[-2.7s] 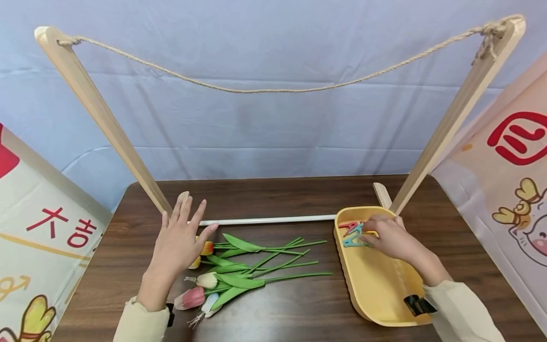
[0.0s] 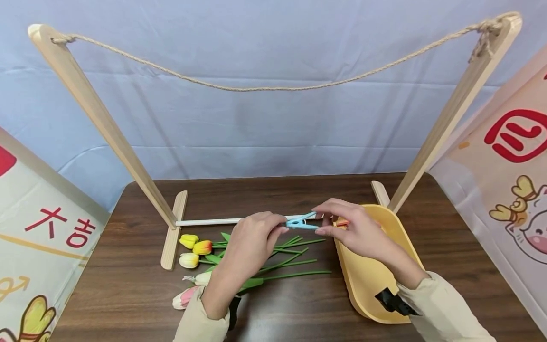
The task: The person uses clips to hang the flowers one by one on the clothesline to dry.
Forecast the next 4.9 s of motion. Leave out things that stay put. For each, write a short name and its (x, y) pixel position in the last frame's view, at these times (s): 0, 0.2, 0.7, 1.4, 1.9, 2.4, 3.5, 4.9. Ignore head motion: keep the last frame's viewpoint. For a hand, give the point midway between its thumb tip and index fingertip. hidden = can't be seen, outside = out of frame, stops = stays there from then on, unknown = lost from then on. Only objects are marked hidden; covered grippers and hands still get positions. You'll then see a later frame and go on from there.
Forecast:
pink tulip: (256, 281) (256, 281) (256, 281) (254, 261) (221, 203) (205, 154) stops
light blue clothespin: (301, 221) (315, 212) (328, 216) (336, 216) (341, 218) (331, 218) (241, 128) (214, 93)
left hand: (294, 228) (293, 235) (276, 269) (266, 254) (240, 196) (212, 153) (208, 147) (213, 148)
right hand: (321, 224) (333, 218) (347, 220) (356, 221) (360, 223) (347, 219) (265, 127) (241, 91)

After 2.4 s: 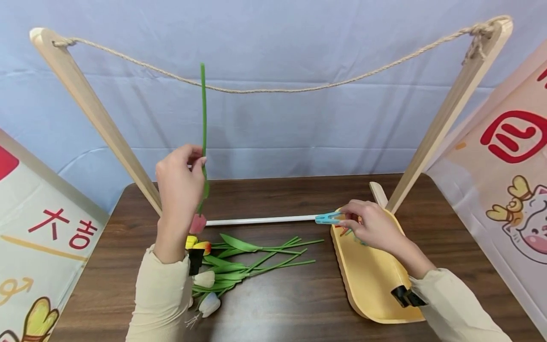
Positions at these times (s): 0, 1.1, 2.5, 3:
light blue clothespin: (329, 219) (239, 129) (213, 95) (213, 94)
right hand: (345, 219) (264, 129) (240, 93) (238, 93)

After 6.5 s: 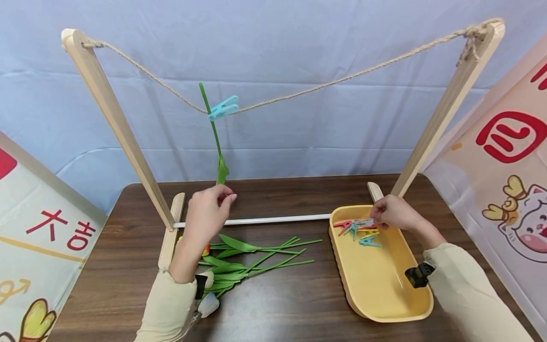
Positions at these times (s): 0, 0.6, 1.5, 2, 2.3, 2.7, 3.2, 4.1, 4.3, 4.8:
white tulip: (251, 273) (251, 273) (251, 273) (251, 273) (251, 273) (251, 273) (252, 268) (239, 233) (240, 212) (247, 176)
grey clothespin: (366, 223) (332, 223) (302, 223) (297, 215) (310, 213) (322, 215) (326, 216) (332, 213) stops
left hand: (241, 195) (282, 223) (297, 225) (291, 219) (281, 238) (262, 264) (257, 268) (248, 231) (252, 212) (255, 178)
right hand: (381, 219) (348, 216) (316, 217) (312, 215) (325, 214) (337, 215) (341, 217) (350, 213) stops

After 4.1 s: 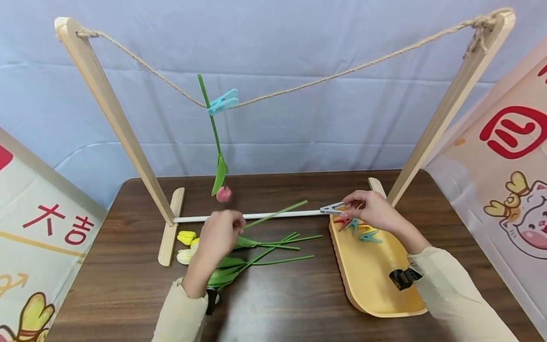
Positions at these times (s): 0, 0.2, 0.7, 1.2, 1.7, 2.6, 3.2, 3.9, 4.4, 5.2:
white tulip: (238, 230) (239, 209) (246, 172) (238, 144) (236, 142) (233, 142) (231, 142) (234, 144) (234, 143) (238, 134)
grey clothespin: (332, 209) (332, 210) (333, 208) (334, 203) (313, 173) (253, 104) (253, 97) (241, 108) (245, 107) (245, 100)
left hand: (247, 227) (251, 208) (254, 174) (244, 154) (242, 152) (240, 153) stops
right hand: (350, 209) (349, 210) (350, 208) (350, 202) (328, 174) (271, 103) (272, 91) (259, 104) (268, 99) (328, 163)

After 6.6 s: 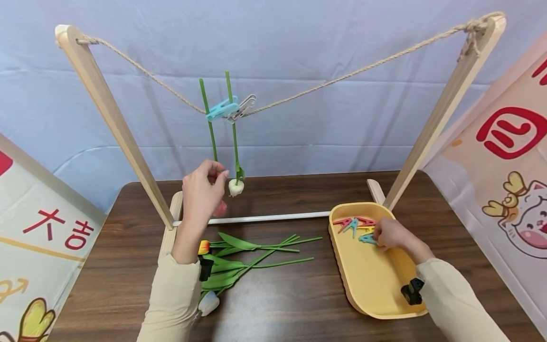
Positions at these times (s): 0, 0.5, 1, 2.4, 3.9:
light blue clothespin: (368, 238) (365, 227) (327, 217) (298, 215) (338, 219)
left hand: (233, 172) (246, 189) (287, 216) (294, 218) (271, 238)
right hand: (386, 242) (380, 225) (343, 213) (314, 214) (356, 220)

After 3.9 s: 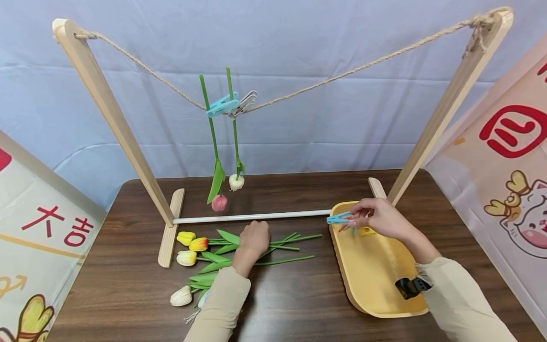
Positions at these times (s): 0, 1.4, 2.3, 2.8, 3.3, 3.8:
orange-yellow tulip: (257, 243) (262, 164) (256, 143) stops
light blue clothespin: (339, 219) (347, 221) (341, 204) (303, 166) (276, 120) (274, 94)
left hand: (271, 236) (271, 162) (264, 146) stops
right hand: (357, 218) (365, 220) (357, 202) (322, 163) (298, 117) (297, 91)

